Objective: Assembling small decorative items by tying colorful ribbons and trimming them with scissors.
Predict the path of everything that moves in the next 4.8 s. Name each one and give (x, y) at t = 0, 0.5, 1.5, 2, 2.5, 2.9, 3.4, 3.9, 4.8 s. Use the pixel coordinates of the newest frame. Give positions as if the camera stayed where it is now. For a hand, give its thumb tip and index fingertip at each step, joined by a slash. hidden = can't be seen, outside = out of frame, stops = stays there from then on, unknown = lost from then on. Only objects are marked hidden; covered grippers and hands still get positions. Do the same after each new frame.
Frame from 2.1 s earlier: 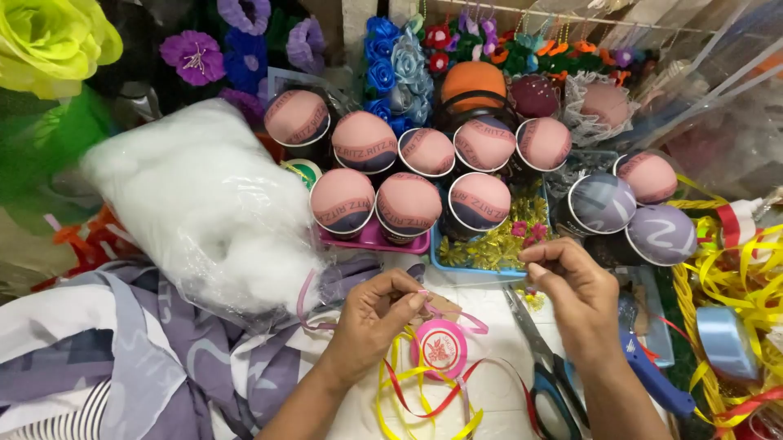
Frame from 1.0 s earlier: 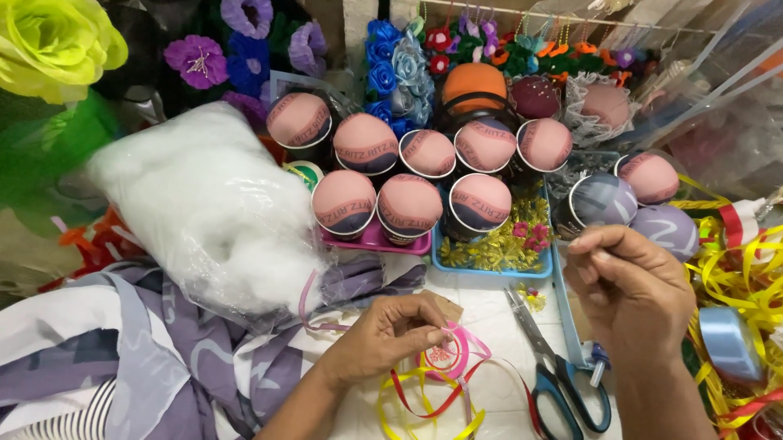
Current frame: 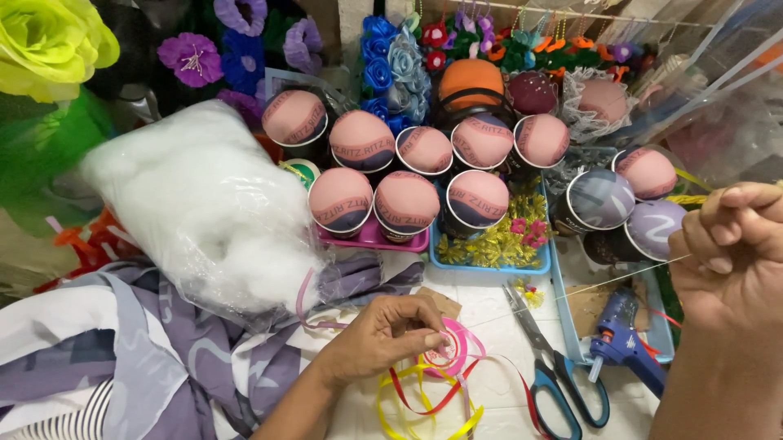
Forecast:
thin pink ribbon: (448, 332) (446, 324) (449, 315) (450, 314) (447, 322) (454, 325) (460, 319) (462, 329) (465, 333)
sewing needle with thread: (722, 198) (621, 236) (450, 301) (452, 298) hidden hidden hidden hidden hidden
left hand: (442, 340)/(440, 342) (440, 322)/(445, 325) (446, 321)/(462, 295) (445, 318)/(446, 321) (441, 322)/(448, 334) (451, 325)/(444, 338) (455, 332)/(458, 328) (463, 338)/(456, 328) (462, 339)/(452, 328)
right hand: (737, 217)/(731, 206) (487, 303)/(489, 224) (456, 298)/(463, 233) (459, 297)/(459, 301) (548, 272)/(555, 236) (457, 322)/(443, 307) (470, 311)/(472, 323) (471, 318)/(464, 329) (472, 325)/(465, 333)

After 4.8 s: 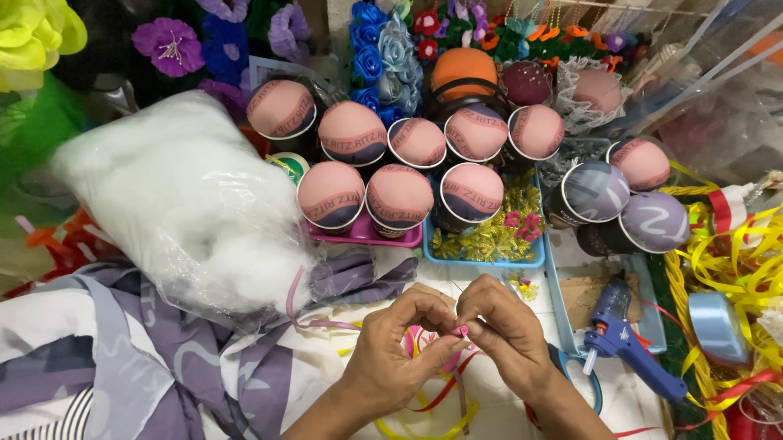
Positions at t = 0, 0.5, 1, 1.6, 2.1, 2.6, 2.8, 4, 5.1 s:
thin pink ribbon: (462, 331) (457, 322) (450, 317) (443, 318) (448, 322) (443, 317) (439, 313) stops
sewing needle with thread: hidden hidden hidden (451, 319) (468, 310) (456, 314) stops
left hand: (459, 338)/(449, 327) (454, 328)/(452, 326) (447, 324)/(448, 325) (443, 319)/(445, 326) (451, 321)/(449, 341) (444, 315)/(446, 323) (437, 307)/(447, 316) (433, 313)/(439, 324) (435, 307)/(441, 321)
right hand: (469, 323)/(462, 331) (470, 315)/(463, 320) (464, 314)/(458, 310) (464, 321)/(456, 321) (471, 320)/(461, 321) (470, 319)/(464, 314) (474, 318)/(463, 302) (475, 322)/(459, 323) (469, 313)/(457, 310)

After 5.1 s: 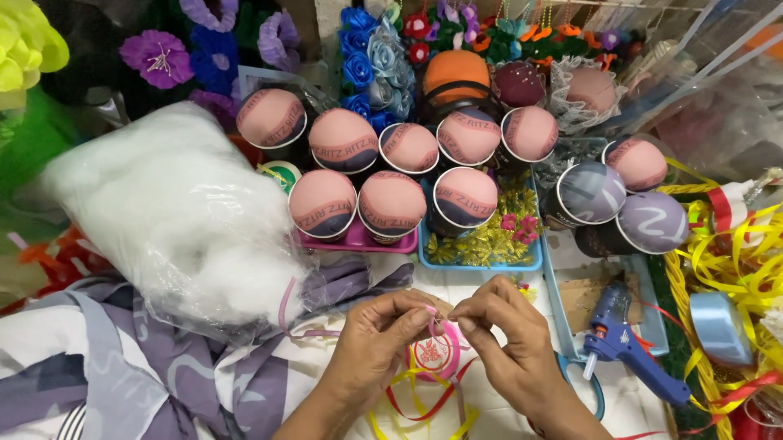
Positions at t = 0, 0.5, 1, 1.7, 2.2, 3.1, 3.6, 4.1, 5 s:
sewing needle with thread: (444, 318) (448, 317) (444, 317) (444, 319) hidden hidden hidden (571, 301) (445, 312)
right hand: (463, 319)/(450, 316) (468, 316)/(455, 313) (461, 318)/(449, 315) (454, 317)/(445, 319) (447, 313)/(447, 317) (461, 321)/(457, 326) outside/(733, 402) (603, 322)/(582, 308) (452, 317)/(454, 328)

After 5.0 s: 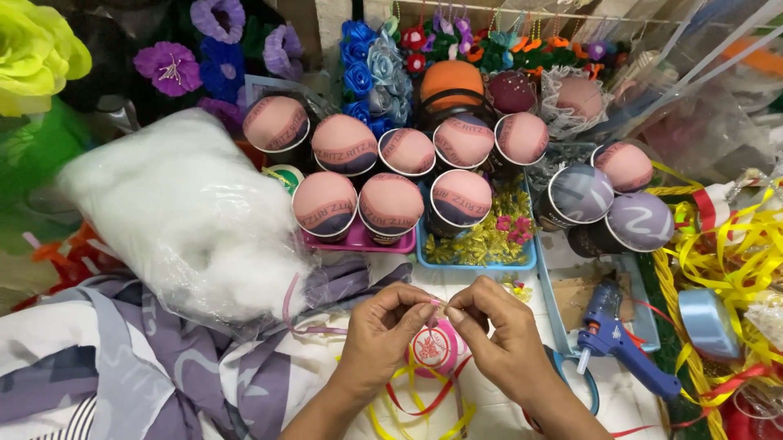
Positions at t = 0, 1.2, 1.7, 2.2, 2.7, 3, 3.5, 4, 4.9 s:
thin pink ribbon: (436, 307) (439, 311) (442, 316) (443, 331) (429, 314) (433, 308) (427, 307) (431, 310) (441, 314)
sewing needle with thread: (444, 306) hidden hidden hidden hidden (685, 308) (498, 281) (445, 296) hidden
left hand: (430, 306)/(436, 307) (437, 309)/(438, 310) (438, 315)/(440, 317) (434, 324)/(440, 325) (428, 305)/(431, 309) (430, 309)/(433, 311) (423, 305)/(431, 311) (427, 310)/(430, 312) (446, 320)/(441, 305)
right hand: (451, 311)/(453, 321) (447, 306)/(446, 306) (451, 303)/(437, 283) (447, 306)/(448, 313) (605, 256)/(605, 266) (749, 262)/(739, 281) (506, 279)/(498, 281) (455, 305)/(447, 294) (444, 307)/(450, 319)

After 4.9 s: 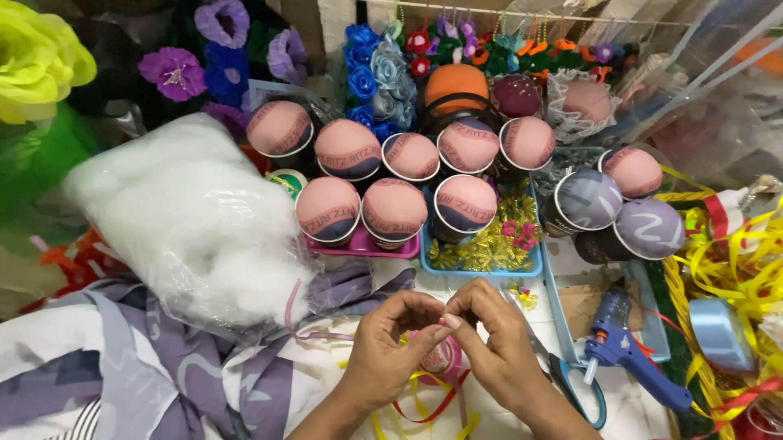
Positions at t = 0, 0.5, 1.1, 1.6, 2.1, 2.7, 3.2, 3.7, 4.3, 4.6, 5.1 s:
thin pink ribbon: (443, 321) (442, 318) (444, 323) (441, 317) (439, 313) (431, 322) (422, 318) (418, 309) (423, 312) stops
left hand: (447, 329)/(443, 313) (441, 318)/(440, 310) (443, 320)/(438, 313) (439, 321)/(431, 317) (432, 318)/(426, 319) (424, 315)/(424, 316) (417, 311)/(420, 309) (413, 306)/(415, 306) (418, 309)/(421, 308) stops
right hand: (445, 314)/(451, 327) (448, 313)/(442, 319) (445, 313)/(440, 328) (446, 310)/(434, 319) (447, 308)/(433, 311) (446, 319)/(467, 252) (443, 316)/(447, 321) (459, 312)/(458, 316) (450, 316)/(449, 319) stops

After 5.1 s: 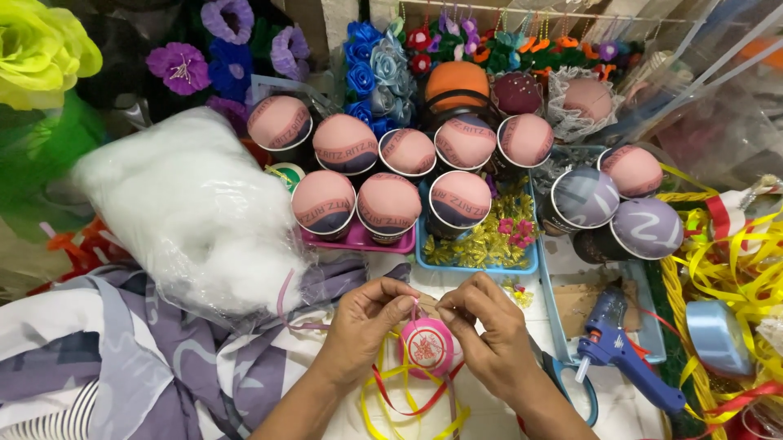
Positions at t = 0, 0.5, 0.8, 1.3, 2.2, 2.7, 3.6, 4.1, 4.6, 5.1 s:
thin pink ribbon: (416, 304) (417, 307) (415, 305) (420, 311) (428, 321) (432, 324) (426, 318) (423, 323) (428, 322) (410, 318)
sewing needle with thread: (429, 306) (428, 308) (426, 308) hidden hidden (500, 291) (533, 289) (528, 289) (535, 288) (474, 277)
left hand: (411, 300)/(415, 297) (412, 302)/(415, 296) (413, 302)/(419, 296) (416, 307)/(420, 302) (435, 317)/(437, 318) (429, 315)/(434, 312) (415, 305)/(413, 308) (420, 314)/(428, 305) (422, 312)/(430, 306) (409, 305)/(416, 297)
right hand: (443, 309)/(440, 312) (438, 308)/(439, 317) (435, 311)/(436, 319) (434, 314)/(433, 321) (438, 313)/(436, 311) (529, 270)/(528, 275) (577, 256)/(568, 263) (569, 258)/(560, 265) (580, 257)/(571, 264) (479, 282)/(475, 285)

